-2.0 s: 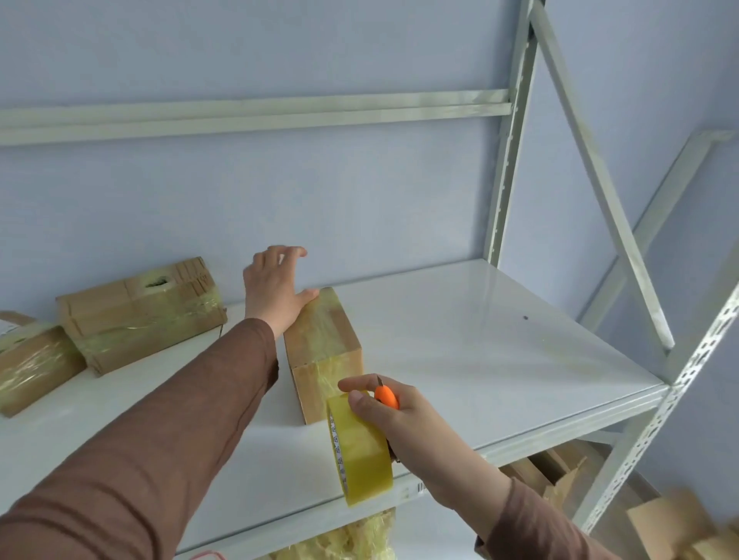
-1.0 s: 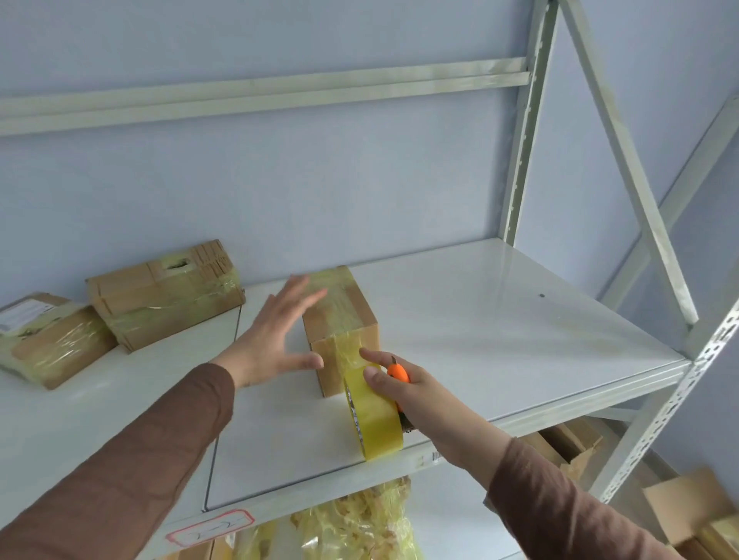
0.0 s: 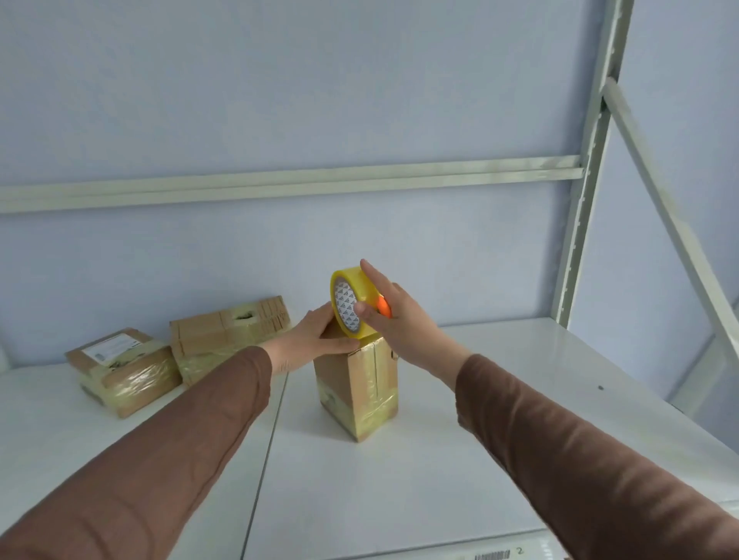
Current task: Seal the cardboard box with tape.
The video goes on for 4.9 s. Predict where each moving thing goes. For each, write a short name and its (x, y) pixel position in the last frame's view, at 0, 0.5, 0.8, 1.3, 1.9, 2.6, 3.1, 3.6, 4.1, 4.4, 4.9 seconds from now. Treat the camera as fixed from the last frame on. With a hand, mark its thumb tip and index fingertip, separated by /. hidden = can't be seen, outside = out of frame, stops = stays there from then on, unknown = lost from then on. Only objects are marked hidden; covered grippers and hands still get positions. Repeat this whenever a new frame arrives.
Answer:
small taped cardboard box: (357, 381) (355, 373) (360, 371) (358, 389) (367, 415) (365, 402) (349, 374) (345, 381) (346, 365) (346, 361) (339, 357)
yellow tape roll: (353, 303) (405, 360) (423, 419) (440, 343) (380, 331) (437, 465) (474, 350) (375, 302) (414, 437) (390, 452) (398, 457)
orange carrot-shaped cutter: (383, 306) (412, 337) (411, 399) (426, 355) (396, 359) (445, 439) (448, 361) (377, 319) (399, 399) (392, 419) (398, 427)
left hand: (360, 344)/(363, 315) (361, 353)/(365, 309) (363, 352)/(372, 314) (341, 328)/(346, 344) (362, 381)/(370, 348) (359, 379)/(367, 349) (356, 342)/(370, 330) (349, 364)/(344, 313) (338, 355)/(354, 317) (335, 350)/(348, 310) (360, 379)/(364, 392)
right hand: (355, 299)/(363, 259) (390, 343)/(382, 314) (395, 398)/(386, 374) (391, 352)/(389, 309) (373, 357)/(369, 331) (422, 443)/(411, 427) (409, 358)/(399, 324) (348, 321)/(354, 267) (375, 394)/(367, 380) (364, 412)/(358, 386) (367, 416)/(362, 389)

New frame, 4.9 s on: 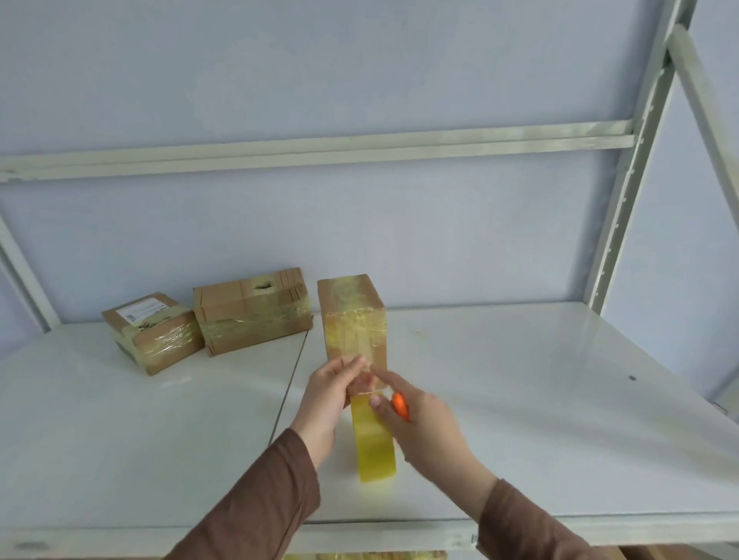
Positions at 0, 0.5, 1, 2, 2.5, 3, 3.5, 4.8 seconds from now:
small taped cardboard box: (353, 331) (353, 331) (353, 331) (353, 331) (353, 331) (353, 331) (356, 342) (381, 370)
yellow tape roll: (373, 436) (371, 434) (372, 434) (202, 452) (178, 435) (196, 443) stops
orange carrot-shaped cutter: (400, 405) (380, 330) (377, 337) (282, 360) (272, 410) (258, 416) stops
left hand: (367, 355)/(372, 368) (364, 362)/(374, 371) (362, 365)/(373, 373) (260, 386)/(260, 401) (254, 436)/(259, 423) (288, 392)/(287, 331) (346, 307)/(349, 297) (341, 333)/(345, 338)
right hand: (370, 391)/(368, 365) (377, 332)/(377, 324) (382, 333)/(387, 333) (240, 373)/(273, 356) (262, 419)/(263, 415) (325, 362)/(317, 356) (369, 309)/(366, 300) (414, 349)/(440, 371)

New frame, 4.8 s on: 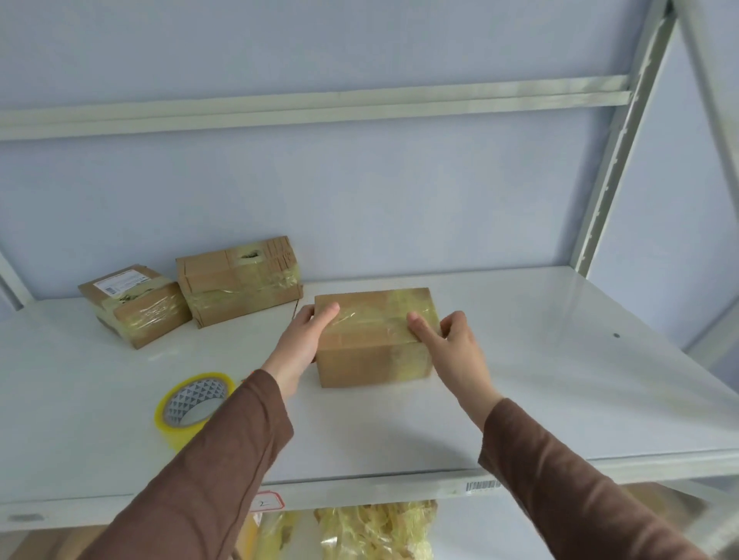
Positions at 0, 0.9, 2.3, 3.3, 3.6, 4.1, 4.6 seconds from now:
small taped cardboard box: (376, 337) (373, 349) (368, 370) (365, 379) (368, 371) (377, 377) (383, 375)
left hand: (337, 301)/(340, 305) (371, 340)/(373, 302) (348, 332)/(319, 322) (361, 359)/(368, 321) (303, 312)/(311, 314) (336, 361)/(324, 331) (361, 336)/(338, 324)
right hand: (412, 314)/(437, 336) (385, 339)/(380, 305) (379, 338)/(401, 325) (381, 359)/(382, 323) (417, 314)/(423, 310) (432, 360)/(438, 341) (403, 336)/(415, 331)

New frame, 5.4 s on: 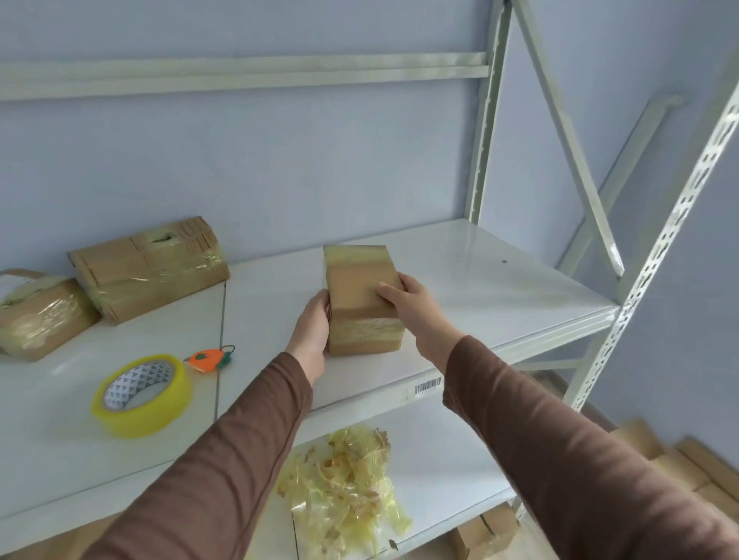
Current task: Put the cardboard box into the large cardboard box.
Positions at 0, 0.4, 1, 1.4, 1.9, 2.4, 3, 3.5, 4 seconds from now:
small taped cardboard box: (363, 299) (495, 281) outside outside outside outside outside outside outside
left hand: (328, 290)/(350, 296) (471, 286)/(443, 265) outside outside outside outside outside outside outside
right hand: (376, 286)/(380, 278) (525, 304)/(543, 282) outside outside outside outside outside outside outside

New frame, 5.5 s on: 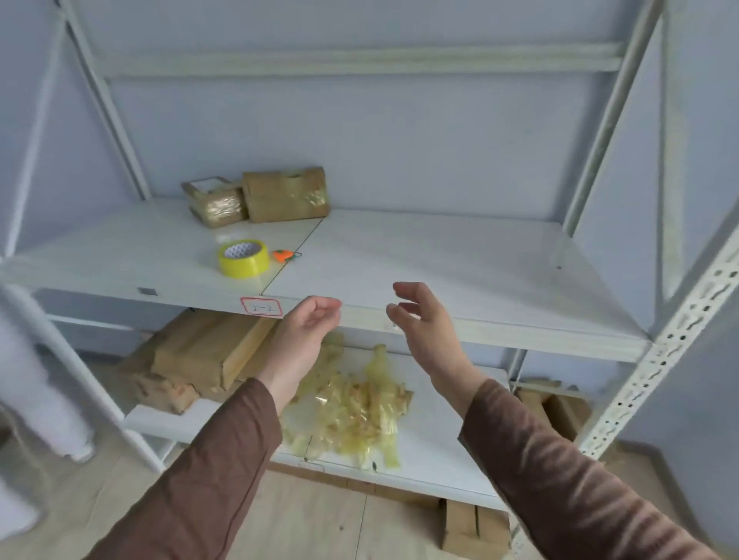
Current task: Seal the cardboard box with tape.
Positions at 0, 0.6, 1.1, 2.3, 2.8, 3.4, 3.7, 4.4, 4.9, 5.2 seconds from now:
yellow tape roll: (242, 257) (242, 257) (242, 257) (242, 257) (240, 258) (248, 261) (275, 241) (332, 236) (325, 228) (321, 210)
orange carrot-shaped cutter: (283, 255) (283, 255) (283, 255) (283, 255) (277, 252) (294, 243) (316, 215) (378, 187) (380, 212) (352, 227)
creased cardboard box with a hole: (285, 194) (285, 194) (272, 191) (342, 210) (334, 204) stops
left hand: (337, 314)/(343, 310) (263, 197)/(263, 193) (247, 182)/(228, 182) (305, 192)/(303, 195) (274, 243)/(268, 226) (273, 248)/(267, 248) (302, 225)/(294, 228) (360, 218)/(341, 215) (348, 194)/(348, 210) (340, 178)/(347, 182)
right hand: (391, 305)/(393, 288) (313, 195)/(324, 184) (299, 180)/(319, 179) (381, 200)/(401, 192) (279, 237)/(280, 224) (280, 239)/(287, 240) (301, 210)/(310, 210) (365, 178)/(373, 188) (358, 197)/(359, 204) (330, 212)/(343, 179)

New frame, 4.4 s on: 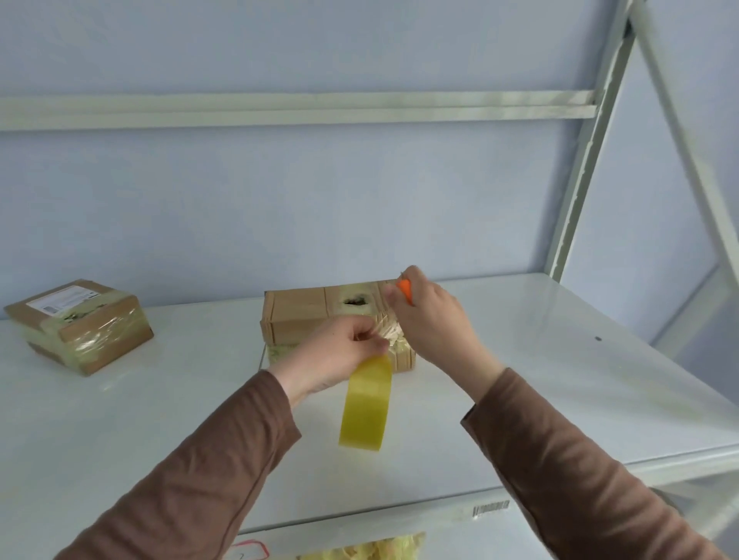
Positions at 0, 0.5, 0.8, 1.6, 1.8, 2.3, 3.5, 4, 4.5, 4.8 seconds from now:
yellow tape roll: (367, 401) (349, 387) (348, 366) (361, 362) (369, 355) (389, 405) (395, 398) (405, 381) (413, 383) (414, 389)
orange carrot-shaped cutter: (403, 290) (418, 330) (391, 372) (404, 362) (412, 363) (415, 363) (413, 358) (421, 341) (433, 338) (434, 346)
creased cardboard box with a hole: (335, 323) (335, 323) (335, 323) (335, 323) (335, 323) (335, 323) (335, 323) (345, 331) stops
left hand: (387, 344)/(362, 349) (361, 310)/(366, 335) (346, 288)/(355, 290) (347, 269)/(349, 281) (356, 268)/(359, 279) (352, 234)/(352, 243) (365, 309)/(358, 299) (349, 339)/(368, 283) (357, 335)/(371, 285) (359, 333)/(372, 287)
right hand: (388, 282)/(402, 296) (389, 318)/(389, 327) (360, 363)/(365, 297) (370, 361)/(349, 333) (374, 365)/(359, 324) (383, 355)/(367, 356) (385, 347)/(373, 352) (394, 329)/(383, 334) (398, 328)/(388, 330) (402, 336)/(388, 340)

